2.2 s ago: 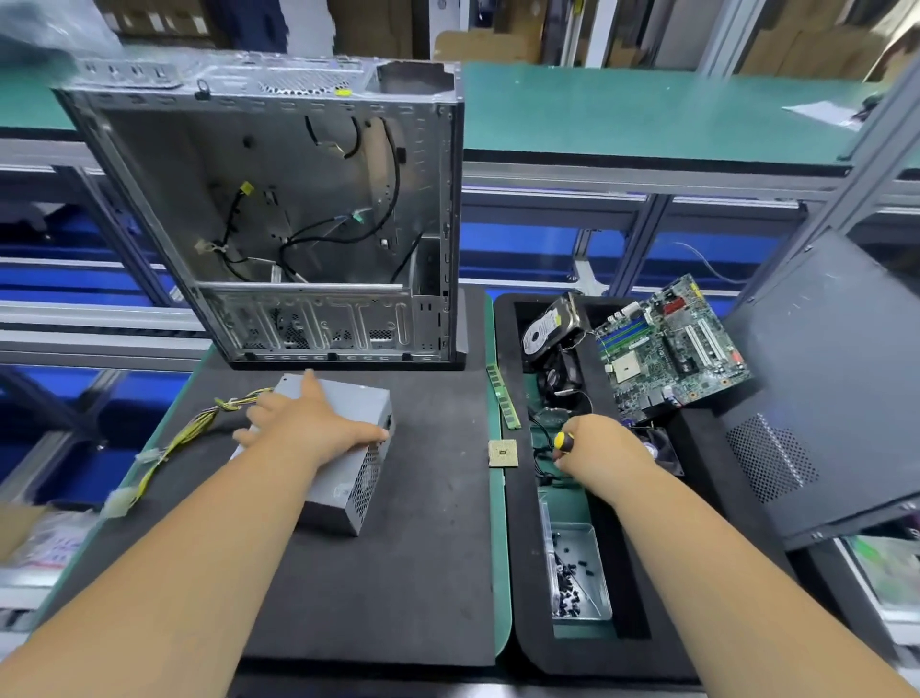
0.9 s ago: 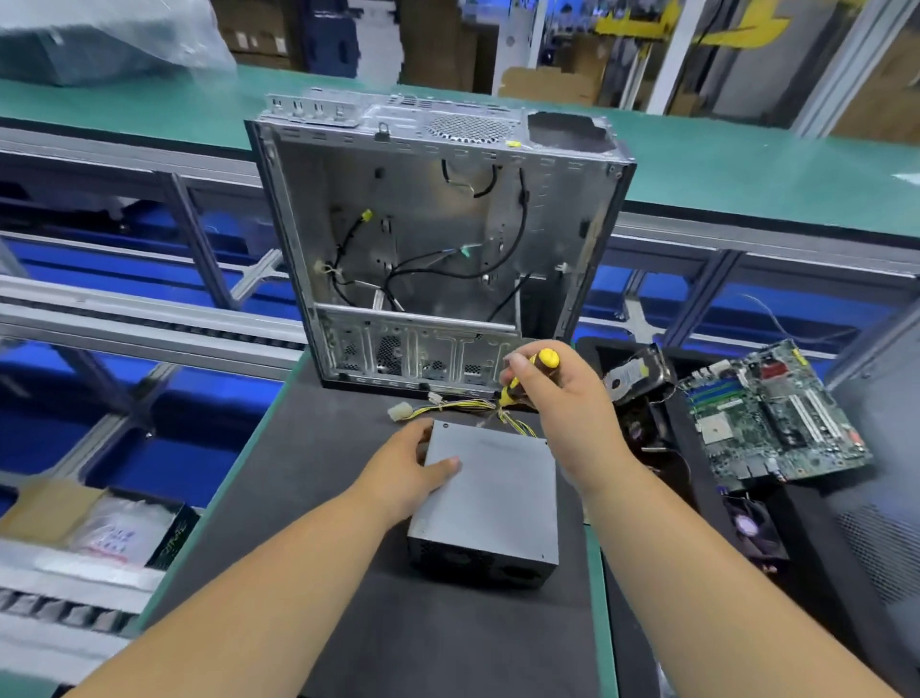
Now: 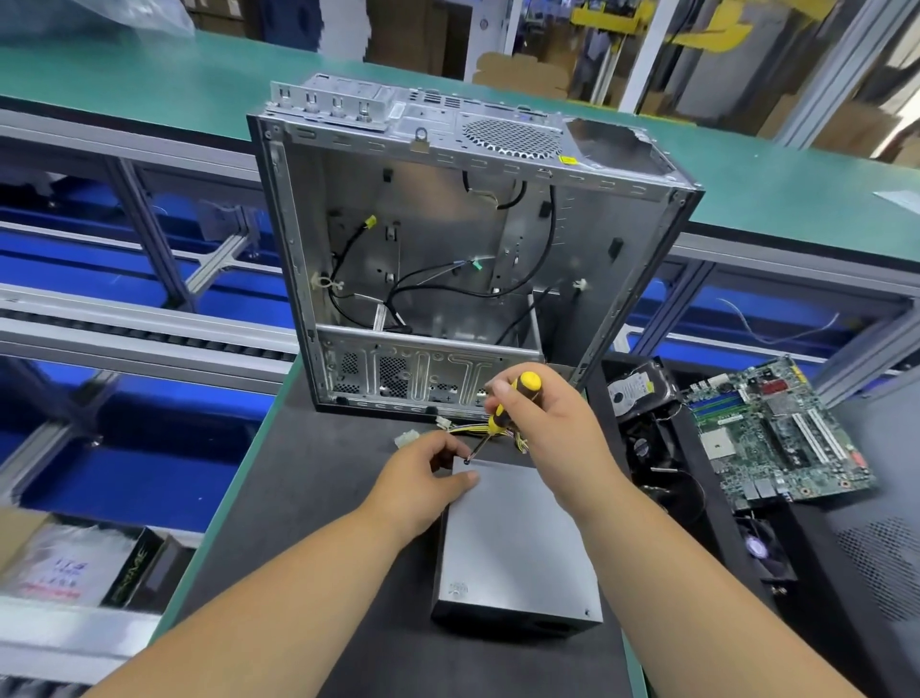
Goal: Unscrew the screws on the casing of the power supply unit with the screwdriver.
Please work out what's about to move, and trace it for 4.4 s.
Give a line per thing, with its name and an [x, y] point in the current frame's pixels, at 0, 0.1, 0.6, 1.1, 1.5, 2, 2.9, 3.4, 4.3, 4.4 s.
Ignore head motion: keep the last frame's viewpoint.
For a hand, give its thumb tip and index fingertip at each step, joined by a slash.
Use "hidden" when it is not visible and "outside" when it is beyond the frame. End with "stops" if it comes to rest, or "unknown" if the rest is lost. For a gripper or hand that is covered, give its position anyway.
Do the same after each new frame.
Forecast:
yellow and black screwdriver: [502, 413] [501, 413] [484, 420] [478, 418] [490, 407] [489, 412] [491, 409] [483, 402] [492, 406] [484, 408]
right hand: [497, 383]/[490, 388] [496, 382]/[489, 388] [466, 400]/[466, 407] [459, 407]/[461, 414] [485, 379]/[485, 380] [501, 353]/[490, 378] [511, 337]/[484, 376] [496, 341]/[475, 370] [514, 332]/[486, 367] [493, 348]/[490, 372]

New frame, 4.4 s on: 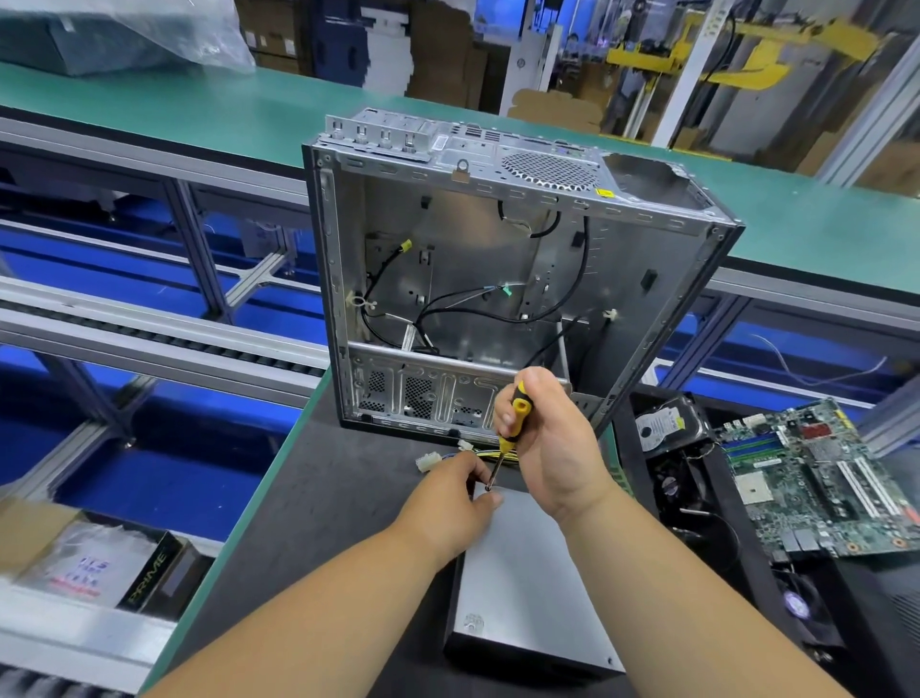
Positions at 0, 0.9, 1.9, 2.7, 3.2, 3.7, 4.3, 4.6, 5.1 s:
right hand: [521, 374]/[516, 398] [522, 367]/[493, 393] [538, 365]/[496, 397] [528, 372]/[518, 386] [514, 367]/[490, 399] [506, 370]/[491, 394] [517, 369]/[504, 390] [540, 362]/[494, 385] [546, 369]/[510, 386]

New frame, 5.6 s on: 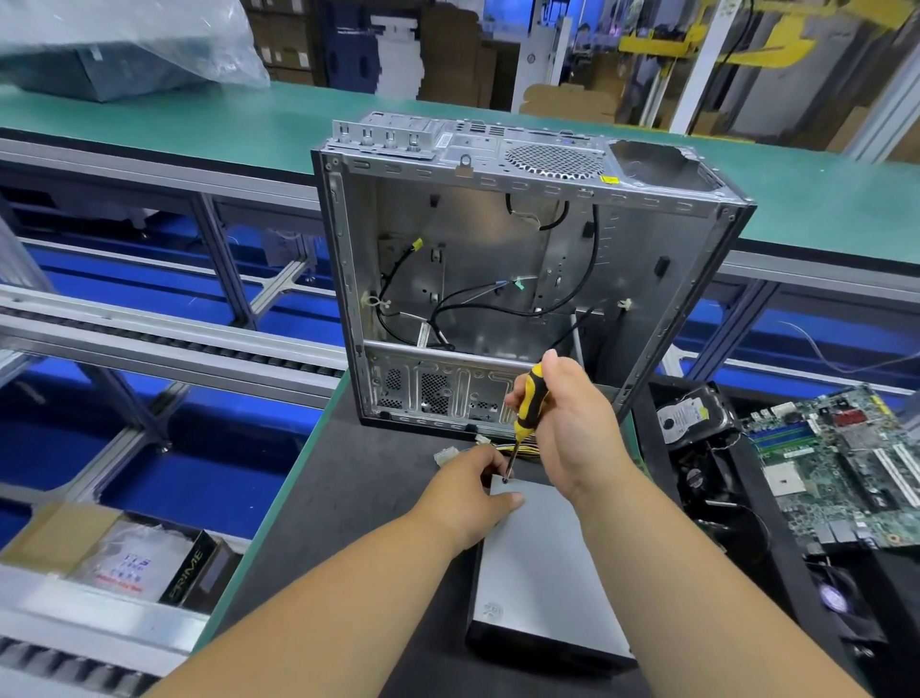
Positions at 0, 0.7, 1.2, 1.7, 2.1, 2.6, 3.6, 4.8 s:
right hand: [546, 356]/[529, 376] [555, 353]/[520, 396] [535, 359]/[520, 381] [540, 363]/[528, 385] [559, 358]/[525, 378] [545, 353]/[493, 384] [544, 359]/[512, 378] [551, 360]/[501, 387]

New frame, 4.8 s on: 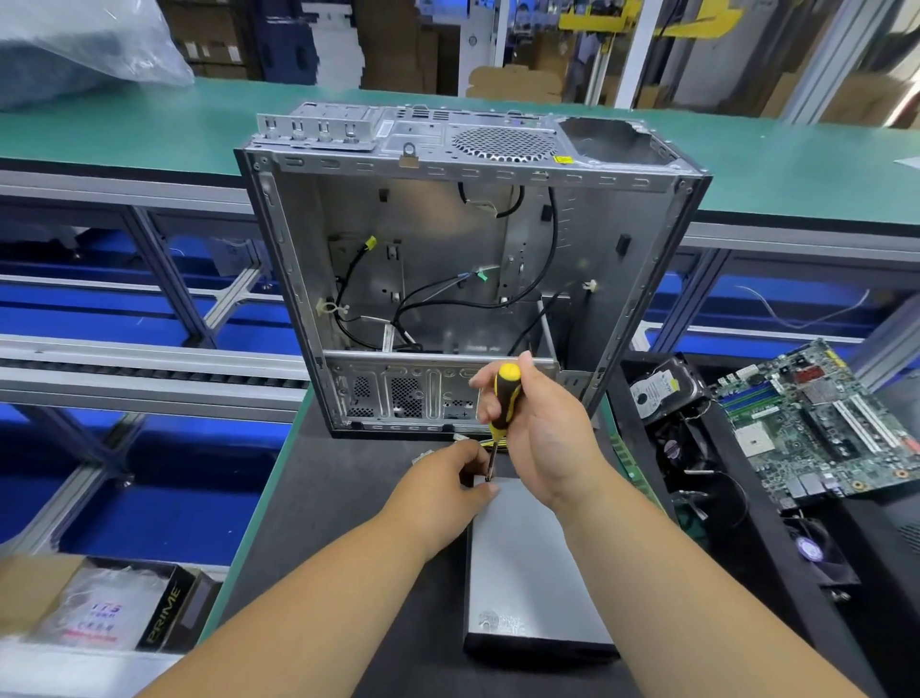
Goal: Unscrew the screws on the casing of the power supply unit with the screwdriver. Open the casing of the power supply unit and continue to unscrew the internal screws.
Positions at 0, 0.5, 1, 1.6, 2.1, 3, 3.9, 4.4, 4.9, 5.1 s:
yellow and black screwdriver: [500, 417] [500, 413] [513, 410] [728, 441] outside [866, 607] [835, 606] [831, 618] stops
power supply unit with yellow wires: [536, 573] [536, 573] [536, 573] [536, 573] [536, 573] [536, 573] [536, 573] [536, 573] [554, 573] [559, 578]
left hand: [497, 480]/[487, 479] [493, 476]/[482, 479] [490, 465]/[481, 466] [623, 484]/[616, 497] [855, 614]/[819, 631] [786, 579]/[796, 599] [736, 562]/[750, 576] [534, 504]/[529, 473] [512, 510]/[471, 521] [518, 519]/[497, 528]
right hand: [521, 353]/[473, 387] [517, 353]/[486, 386] [501, 384]/[514, 396] [725, 412]/[742, 442] outside [865, 621]/[904, 638] [815, 603]/[845, 604] [661, 508]/[665, 534] [584, 515]/[578, 531] [580, 515]/[573, 532]

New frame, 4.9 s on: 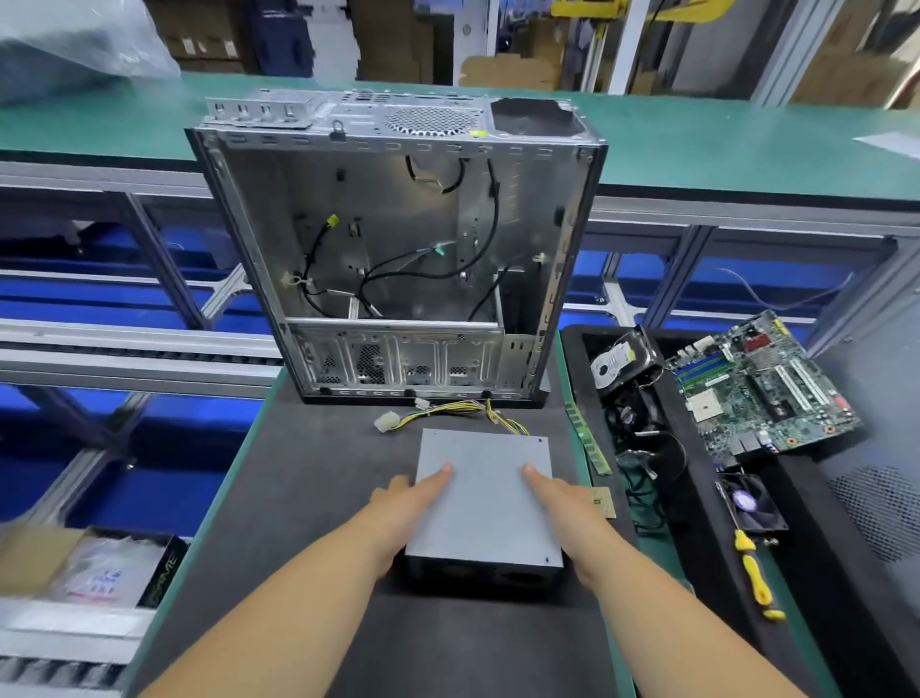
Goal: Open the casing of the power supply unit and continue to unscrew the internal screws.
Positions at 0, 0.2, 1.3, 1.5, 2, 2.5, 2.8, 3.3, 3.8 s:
grey metal power supply cover: [483, 495] [486, 496] [480, 491] [481, 492] [475, 486] [476, 477] [475, 467] [439, 409] [290, 395]
left hand: [452, 456]/[426, 474] [458, 464]/[447, 478] [456, 474]/[459, 490] [457, 478]/[459, 491] [454, 475]/[456, 488] [449, 457]/[455, 473] [439, 454]/[441, 462] [392, 402]/[404, 411] [251, 414]/[256, 422]
right hand: [523, 464]/[524, 483] [520, 464]/[520, 484] [521, 460]/[506, 486] [522, 460]/[507, 485] [519, 455]/[503, 478] [515, 445]/[504, 466] [512, 440]/[506, 457] [496, 387]/[496, 398] [276, 441]/[323, 335]

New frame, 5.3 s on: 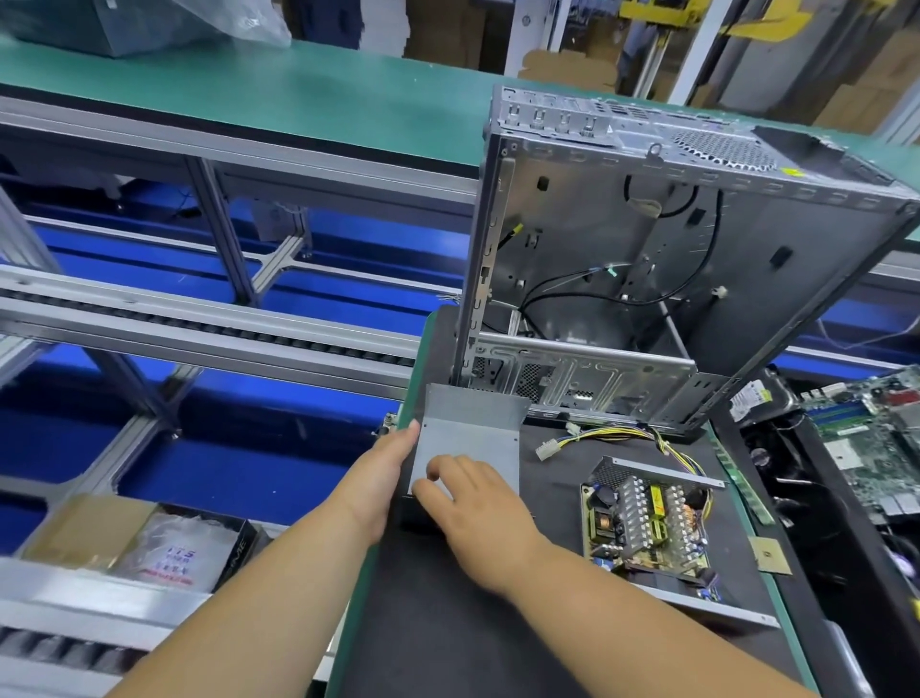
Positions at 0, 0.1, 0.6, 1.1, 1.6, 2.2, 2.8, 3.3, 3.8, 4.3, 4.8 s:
yellow and black screwdriver: outside outside outside outside outside outside [866, 560] [802, 525] [731, 508] [744, 489] [714, 499]
power supply unit with yellow wires: [650, 535] [650, 535] [650, 535] [650, 535] [650, 535] [650, 535] [653, 537] [649, 571] [658, 580] [642, 558] [646, 550]
grey metal power supply cover: [467, 449] [469, 446] [489, 465] stops
left hand: [420, 421]/[428, 431] [422, 419]/[433, 426] [527, 418]/[536, 396] [765, 520]/[805, 514] [848, 550]/[889, 554] [812, 572]/[833, 564] [729, 621]/[696, 578] [739, 632]/[696, 599] [755, 621]/[708, 598] [750, 583]/[702, 568] [753, 532]/[714, 545]
right hand: [466, 533]/[431, 501] [466, 526]/[430, 496] [561, 464]/[566, 426] [852, 532]/[850, 514] outside outside [892, 575]/[870, 564] [759, 519]/[775, 543] [683, 491]/[689, 506] [709, 495]/[723, 506] [704, 515]/[736, 529]

